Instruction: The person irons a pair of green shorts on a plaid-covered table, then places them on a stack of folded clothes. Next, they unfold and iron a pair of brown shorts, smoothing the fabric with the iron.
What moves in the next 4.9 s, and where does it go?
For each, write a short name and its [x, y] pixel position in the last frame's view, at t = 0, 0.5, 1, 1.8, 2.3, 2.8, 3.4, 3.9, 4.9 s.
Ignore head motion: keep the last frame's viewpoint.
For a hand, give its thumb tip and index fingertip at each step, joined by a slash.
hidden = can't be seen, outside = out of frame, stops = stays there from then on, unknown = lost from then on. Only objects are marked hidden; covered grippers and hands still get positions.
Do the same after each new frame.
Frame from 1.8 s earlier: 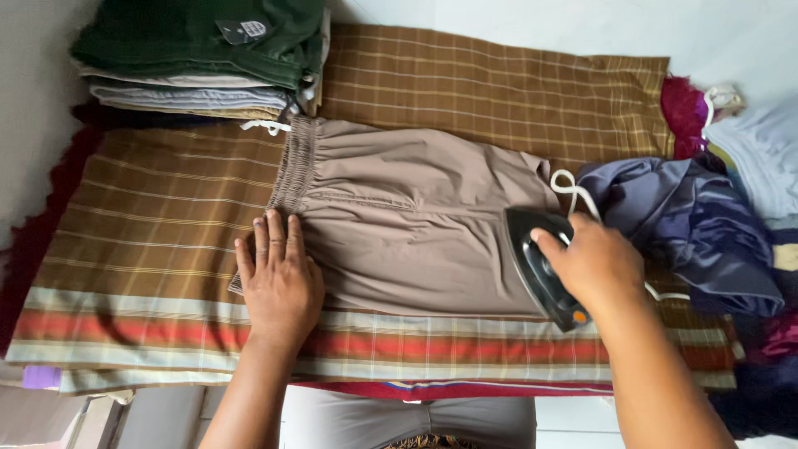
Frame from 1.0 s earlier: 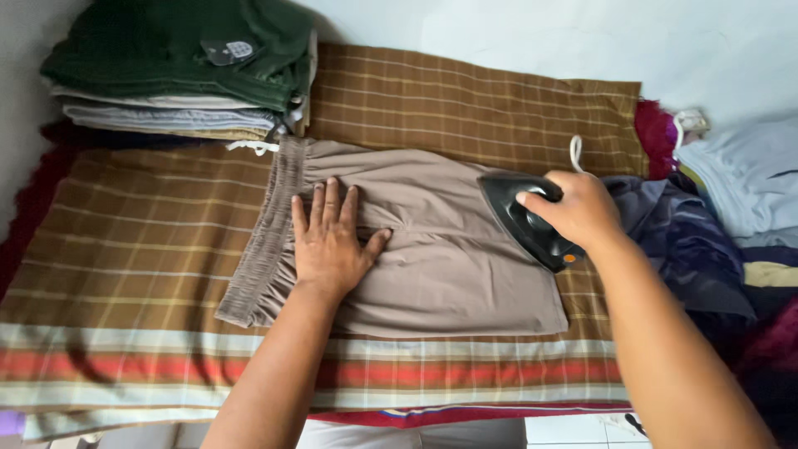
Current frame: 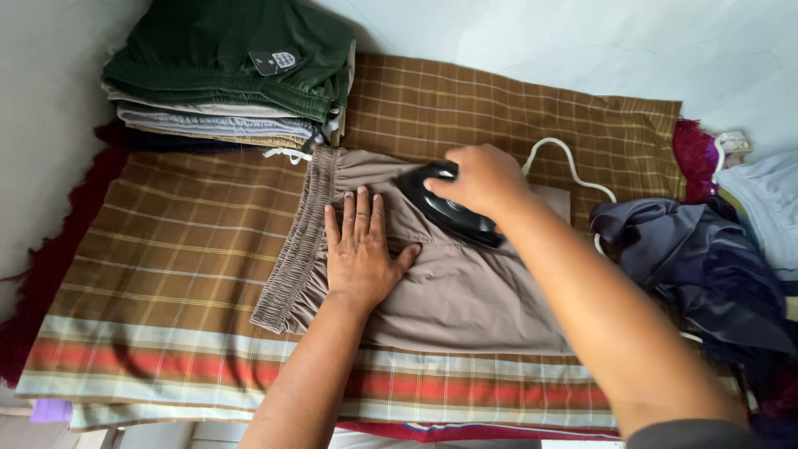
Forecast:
black electric iron: [449, 206] [421, 202] [396, 190] [389, 177] [385, 190] [351, 178] [355, 177] [376, 178] [508, 213]
left hand: [421, 251]/[377, 198] [421, 254]/[372, 194] [408, 248]/[357, 190] [407, 245]/[354, 194] [384, 230]/[335, 188] [382, 233]/[328, 195] stops
right hand: [428, 186]/[456, 185] [400, 185]/[423, 184] [377, 178]/[401, 172] [369, 149]/[393, 146] [366, 185]/[390, 178] [332, 162]/[357, 156] [328, 162]/[350, 138] [349, 158]/[377, 151] [489, 196]/[511, 198]

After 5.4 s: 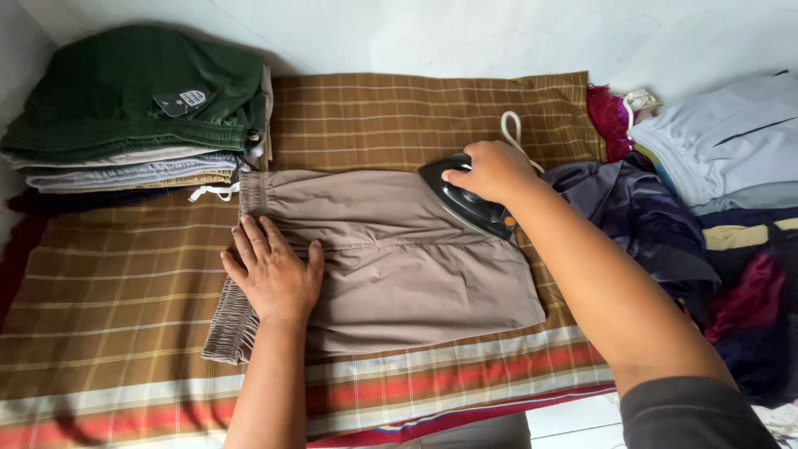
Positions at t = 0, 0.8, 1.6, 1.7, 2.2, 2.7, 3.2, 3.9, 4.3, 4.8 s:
black electric iron: [466, 196] [518, 239] [422, 272] [409, 266] [356, 272] [314, 276] [453, 288] [496, 262] [502, 245] [494, 194]
left hand: [319, 247]/[263, 223] [318, 246]/[262, 223] [314, 246]/[260, 221] [315, 246]/[260, 221] [201, 234]/[214, 214] [214, 227]/[224, 210] [306, 247]/[258, 216] [453, 272]/[436, 227] [461, 275]/[439, 228] [464, 280]/[441, 230]
right hand: [448, 174]/[470, 167] [507, 200]/[534, 193] [407, 269]/[426, 254] [391, 255]/[412, 240] [337, 268]/[354, 254] [285, 273]/[308, 249] [436, 273]/[454, 252] [482, 230]/[511, 229] [486, 227]/[506, 223] [483, 156]/[506, 163]

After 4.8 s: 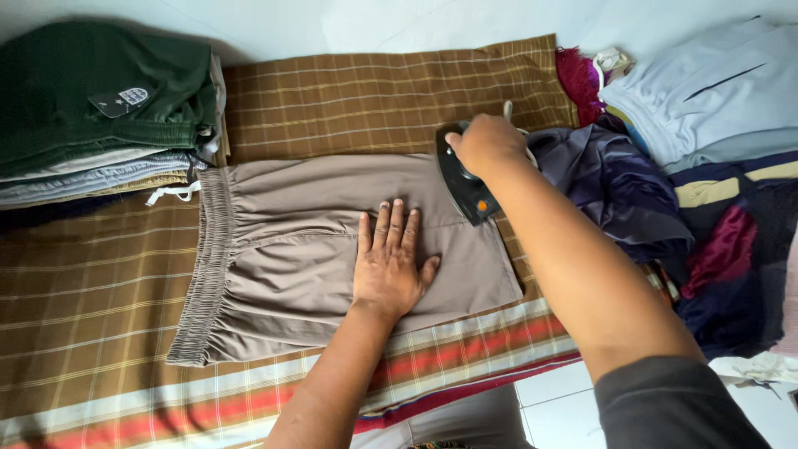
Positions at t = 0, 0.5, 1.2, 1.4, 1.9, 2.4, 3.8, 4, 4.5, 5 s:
black electric iron: [466, 172] [504, 211] [528, 203] [523, 206] [483, 227] [483, 265] [475, 258] [476, 281] [380, 269] [370, 280]
brown shorts: [343, 252] [343, 252] [340, 255] [341, 252] [337, 256] [337, 256] [333, 252] [330, 253] [330, 253] [320, 255]
left hand: [440, 262]/[414, 214] [487, 305]/[485, 278] [381, 198]/[386, 199] [328, 183]/[325, 180] [459, 302]/[451, 258] [469, 319]/[420, 245] [386, 345]/[338, 289] [390, 345]/[342, 290] [356, 354]/[309, 303] [198, 351]/[221, 329]
right hand: [451, 133]/[477, 138] [495, 168]/[522, 176] [517, 165]/[538, 174] [514, 175]/[535, 185] [477, 181]/[499, 165] [469, 230]/[474, 212] [457, 258]/[448, 232] [466, 290]/[455, 262] [369, 274]/[360, 247] [363, 290]/[356, 263]

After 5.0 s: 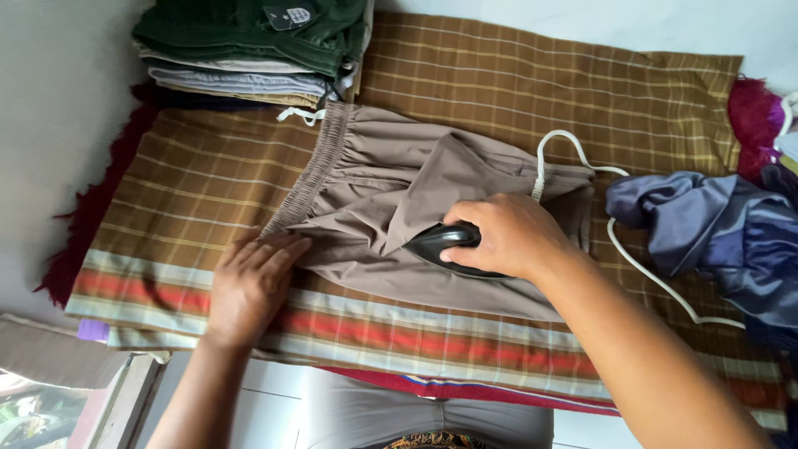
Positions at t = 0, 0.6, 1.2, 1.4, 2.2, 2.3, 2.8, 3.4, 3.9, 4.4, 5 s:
black electric iron: [459, 249] [432, 254] [407, 260] [405, 261] [381, 270] [378, 271] [359, 273] [328, 276] [338, 285] [319, 277] [475, 280]
left hand: [287, 258]/[311, 245] [277, 255]/[246, 229] [269, 244]/[252, 207] [258, 228]/[249, 209] [337, 310]/[347, 300] [333, 312]/[343, 305] [299, 299]/[308, 290] [285, 310]/[294, 306] [269, 285]/[248, 276] [249, 258]/[210, 232] [442, 282]/[446, 232]
right hand: [450, 256]/[449, 229] [428, 258]/[431, 232] [399, 268]/[403, 243] [396, 268]/[397, 241] [368, 282]/[372, 249] [366, 278]/[369, 248] [352, 277]/[358, 252] [322, 286]/[325, 257] [331, 293]/[334, 262] [307, 287]/[311, 258] [461, 270]/[455, 246]

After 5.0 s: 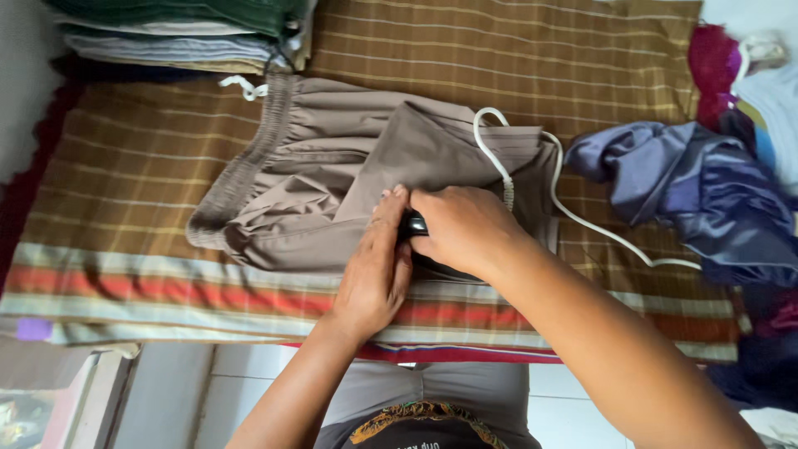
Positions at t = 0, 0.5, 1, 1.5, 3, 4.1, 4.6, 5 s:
black electric iron: [439, 243] [492, 245] [526, 237] [532, 189] [531, 191] [512, 211] [500, 176] [498, 176]
brown shorts: [380, 181] [380, 181] [380, 181] [380, 181] [389, 187] [391, 189] [387, 194] [383, 197]
left hand: [404, 247]/[404, 195] [448, 276]/[454, 215] [454, 279]/[457, 226] [451, 280]/[456, 228] [427, 125]/[398, 93] [396, 99]/[406, 68] [396, 145]/[394, 139] [390, 148]/[377, 170]
right hand: [423, 234]/[417, 210] [478, 225]/[494, 209] [514, 206]/[541, 194] [515, 146]/[543, 138] [518, 152]/[540, 149] [490, 183]/[485, 161] [483, 151]/[505, 133] [476, 148]/[499, 137]

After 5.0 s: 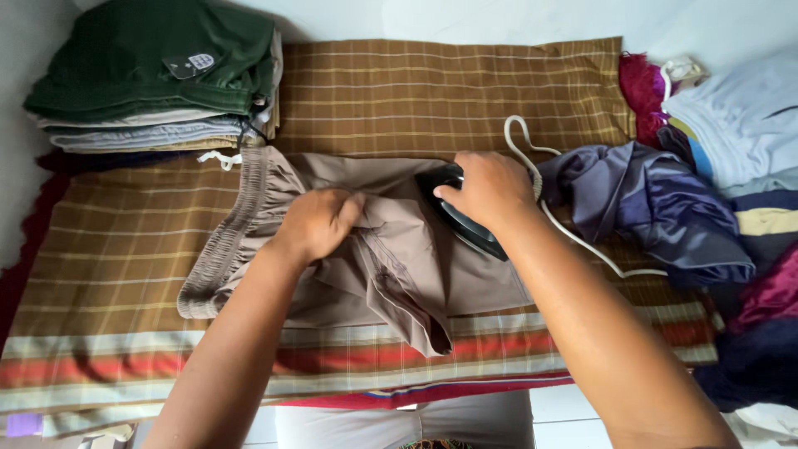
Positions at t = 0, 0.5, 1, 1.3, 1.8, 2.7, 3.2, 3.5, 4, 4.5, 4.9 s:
black electric iron: [464, 212] [450, 203] [441, 199] [396, 174] [347, 155] [329, 149] [412, 169] [451, 168] [476, 208] [512, 195] [518, 136]
left hand: [360, 200]/[352, 220] [347, 163]/[332, 168] [326, 145]/[319, 139] [318, 136]/[317, 125] [271, 116]/[272, 104] [291, 119]/[277, 90] [389, 179]/[371, 145] [394, 195]/[376, 157] [394, 195]/[376, 156] [393, 195]/[375, 157] [387, 177]/[374, 153]
right hand: [439, 190]/[460, 176] [433, 193]/[453, 181] [424, 197]/[432, 180] [388, 173]/[393, 163] [338, 153]/[360, 138] [305, 129]/[320, 132] [388, 162]/[405, 146] [431, 158]/[450, 146] [452, 178]/[483, 170] [497, 160]/[533, 153] [504, 108]/[530, 91]

